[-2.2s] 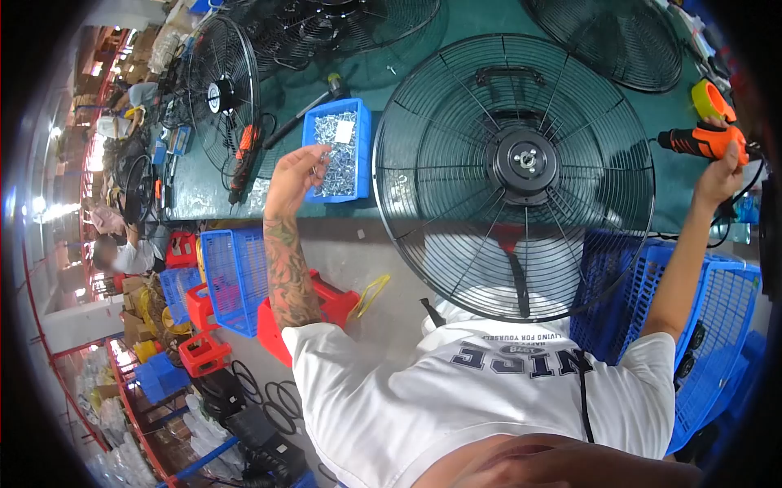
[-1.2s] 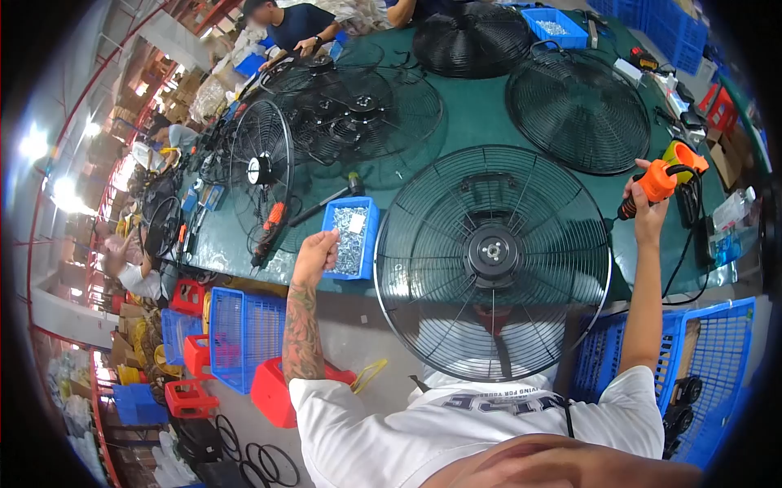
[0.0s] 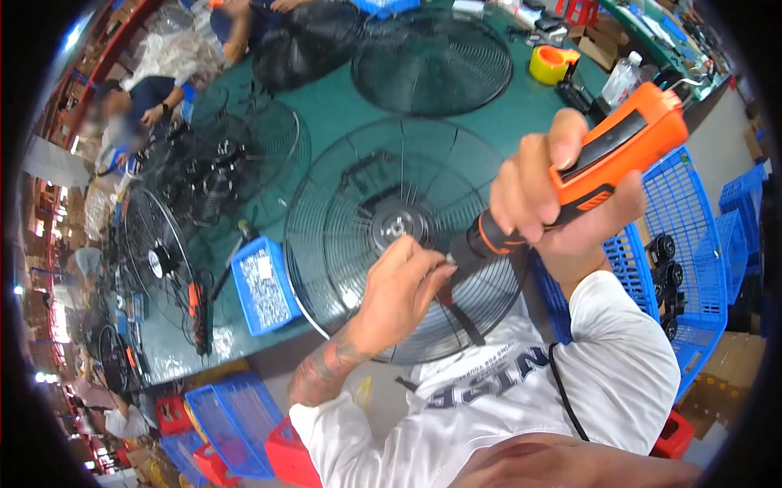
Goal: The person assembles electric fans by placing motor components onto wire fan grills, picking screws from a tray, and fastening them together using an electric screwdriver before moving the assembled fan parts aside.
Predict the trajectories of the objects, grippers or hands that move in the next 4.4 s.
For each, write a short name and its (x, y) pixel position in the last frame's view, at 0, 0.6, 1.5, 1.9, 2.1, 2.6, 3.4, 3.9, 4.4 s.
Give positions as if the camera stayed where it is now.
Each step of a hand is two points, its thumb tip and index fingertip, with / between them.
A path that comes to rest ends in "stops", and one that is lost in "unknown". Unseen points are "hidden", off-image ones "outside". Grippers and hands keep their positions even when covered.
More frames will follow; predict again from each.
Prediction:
orange and black electric screwdriver: (574, 174) (496, 197) (419, 112) (410, 120) (389, 131) (375, 143) (363, 156) (374, 145) (398, 145)
left hand: (447, 274)/(441, 262) (435, 274)/(419, 266) (271, 280)/(283, 275) (263, 278)/(269, 281) (271, 270)/(277, 275) (281, 266)/(286, 273) (283, 265)/(287, 269) (278, 270)/(282, 268) (359, 275)/(348, 275)
right hand: (656, 181)/(564, 157) (600, 211)/(479, 171) (393, 101)/(397, 98) (374, 110)/(378, 104) (358, 130)/(360, 118) (363, 159)/(360, 143) (376, 164)/(356, 158) (376, 150)/(365, 145) (398, 62)/(351, 74)

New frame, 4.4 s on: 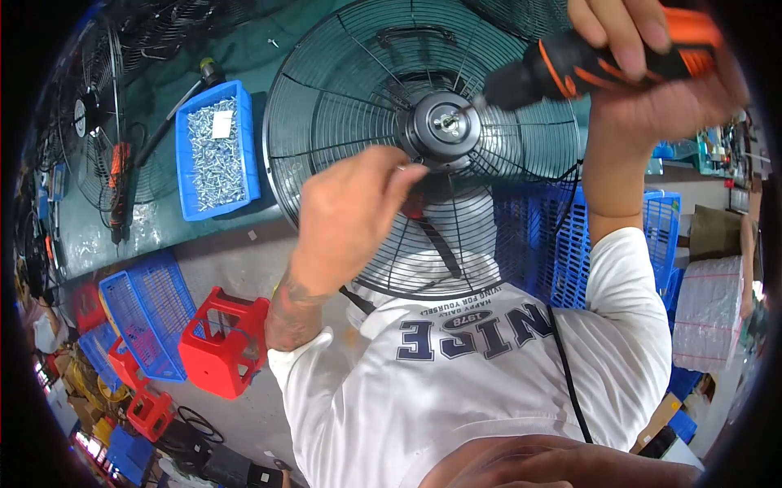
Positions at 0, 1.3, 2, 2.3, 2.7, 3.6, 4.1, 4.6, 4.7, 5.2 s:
orange and black electric screwdriver: (605, 59) (557, 68) (443, 33) (443, 36) (452, 47) (592, 191) (510, 118) (481, 124) (471, 125) (465, 123)
left hand: (414, 172)/(394, 167) (355, 142)/(341, 115) (295, 115)/(321, 123) (294, 112)/(318, 112) (354, 140)/(348, 142) (438, 210)/(417, 188) (329, 170)/(336, 141) (330, 173)/(339, 166) (334, 173)/(341, 167) (362, 192)/(361, 193)
right hand: (673, 15)/outside (634, 23)/outside (430, 11)/(407, 2) (436, 15)/(408, 8) outside (701, 177)/(622, 94) (520, 150)/(464, 77) (536, 178)/(454, 108) (525, 192)/(437, 116) (443, 153)/(417, 91)

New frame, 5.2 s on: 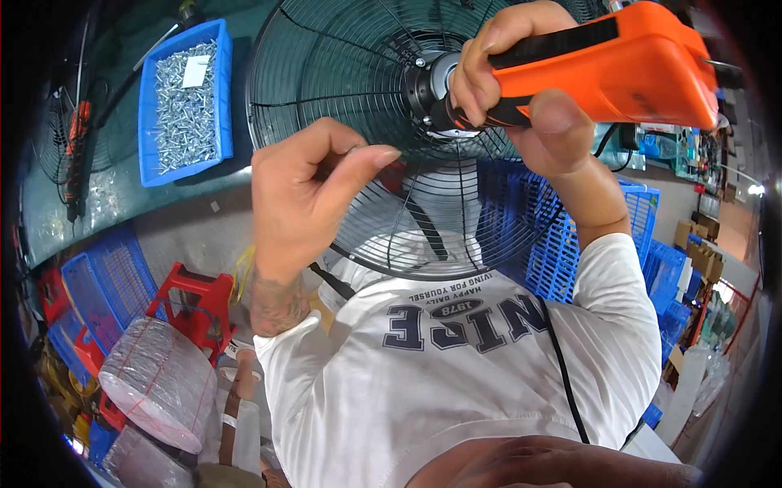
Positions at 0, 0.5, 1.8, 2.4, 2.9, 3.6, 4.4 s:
orange and black electric screwdriver: (580, 76) (640, 233) (622, 102) (647, 89) (579, 109) (608, 97) (605, 116)
black wire fan grill with motor: (434, 104) (434, 104) (427, 109) (433, 103) (441, 101) (433, 110) (360, 102)
left hand: (375, 148)/(371, 150) (465, 202)/(465, 188) (336, 130)/(335, 93) (322, 143)/(328, 113) (339, 129)/(342, 112) (332, 137)/(325, 131) (187, 122)/(176, 122)
right hand: (578, 101)/(499, 29) (707, 343)/(733, 316) (607, 118)/(616, 86) (646, 77)/(620, 61) (565, 138)/(570, 96) (616, 151)/(614, 96) (631, 131)/(609, 116)

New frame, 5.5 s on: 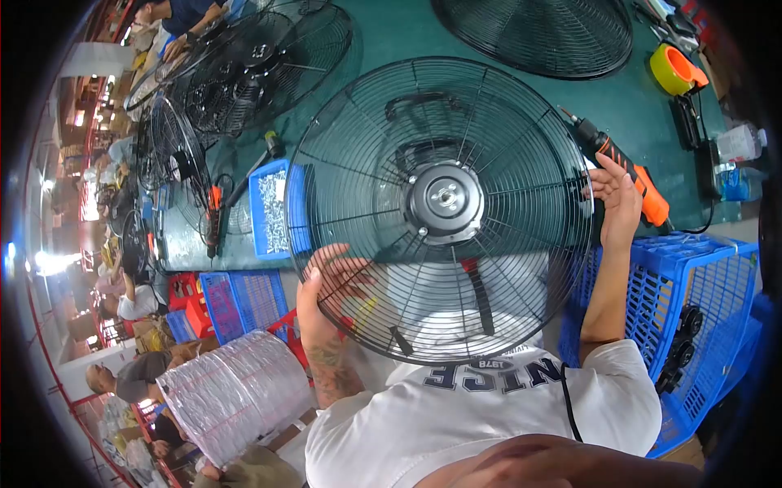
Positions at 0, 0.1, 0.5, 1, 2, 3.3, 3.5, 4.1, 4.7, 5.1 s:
black wire fan grill with motor: (442, 205) (442, 205) (431, 203) (318, 118) (131, 120) (143, 161) (140, 167) (139, 169) (136, 168) (138, 177)
left hand: (314, 266)/(345, 247) (317, 270)/(344, 246) (306, 249)/(335, 230) (208, 254)/(231, 220) (113, 144)/(115, 134) (143, 144)/(150, 165) (138, 142)/(147, 167) (140, 159)/(151, 174) (144, 172)/(148, 182) (173, 220)/(167, 229)
right hand: (620, 173)/(600, 156) (608, 173)/(596, 156) (602, 172)/(590, 156) (600, 167)/(588, 161) (502, 252)/(499, 198) (493, 245)/(506, 197) (488, 246)/(501, 195) (499, 255)/(500, 196) unknown

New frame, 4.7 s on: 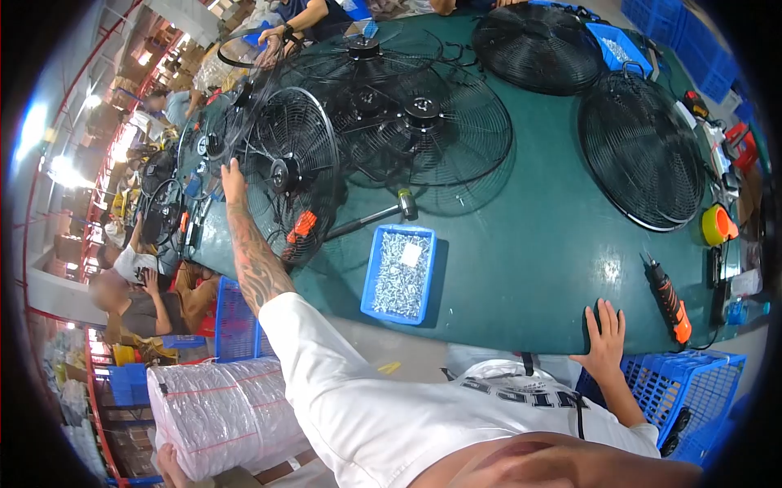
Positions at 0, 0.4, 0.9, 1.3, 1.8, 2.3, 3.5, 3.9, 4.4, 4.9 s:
black fan motor with bracket: hidden hidden hidden hidden hidden hidden (642, 318) (566, 305) (567, 310) (565, 321)
left hand: (233, 156)/(227, 168) (254, 226)/(238, 230) (589, 342)/(596, 326) (594, 350)/(596, 339) (595, 348)/(597, 338) (594, 345)/(597, 338) (583, 375)/(585, 337) (527, 318)/(526, 301) (534, 291)/(531, 279) (551, 354)/(539, 303)

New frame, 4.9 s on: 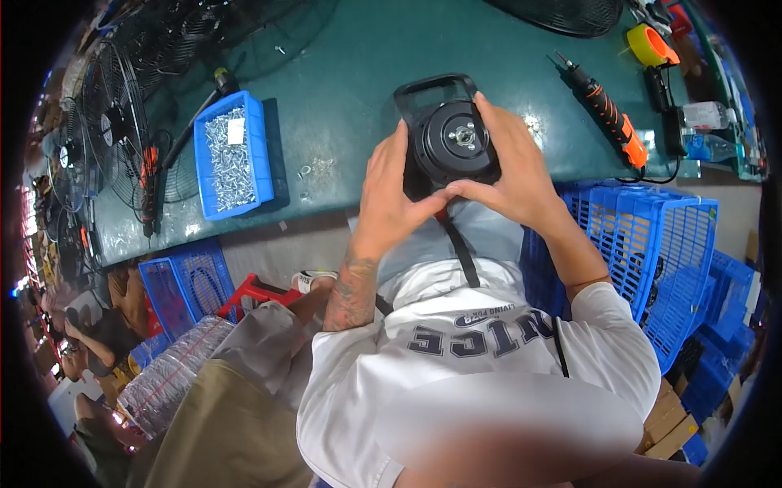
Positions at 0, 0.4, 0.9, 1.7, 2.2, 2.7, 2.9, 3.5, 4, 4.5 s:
black wire fan grill: (565, 10) hidden hidden outside hidden (477, 131) (466, 148) (468, 145) (470, 142) (451, 160)
left hand: (450, 193)/(401, 124) (463, 193)/(409, 134) (461, 192)/(409, 136) (455, 183)/(393, 123) (429, 168)/(354, 110) (249, 206)/(293, 154) (258, 205)/(310, 156) (273, 178)/(302, 125) (259, 169)/(298, 122) (229, 188)/(224, 169)
right hand: (454, 189)/(477, 97) (458, 182)/(456, 103) (456, 184)/(460, 100) outside unknown

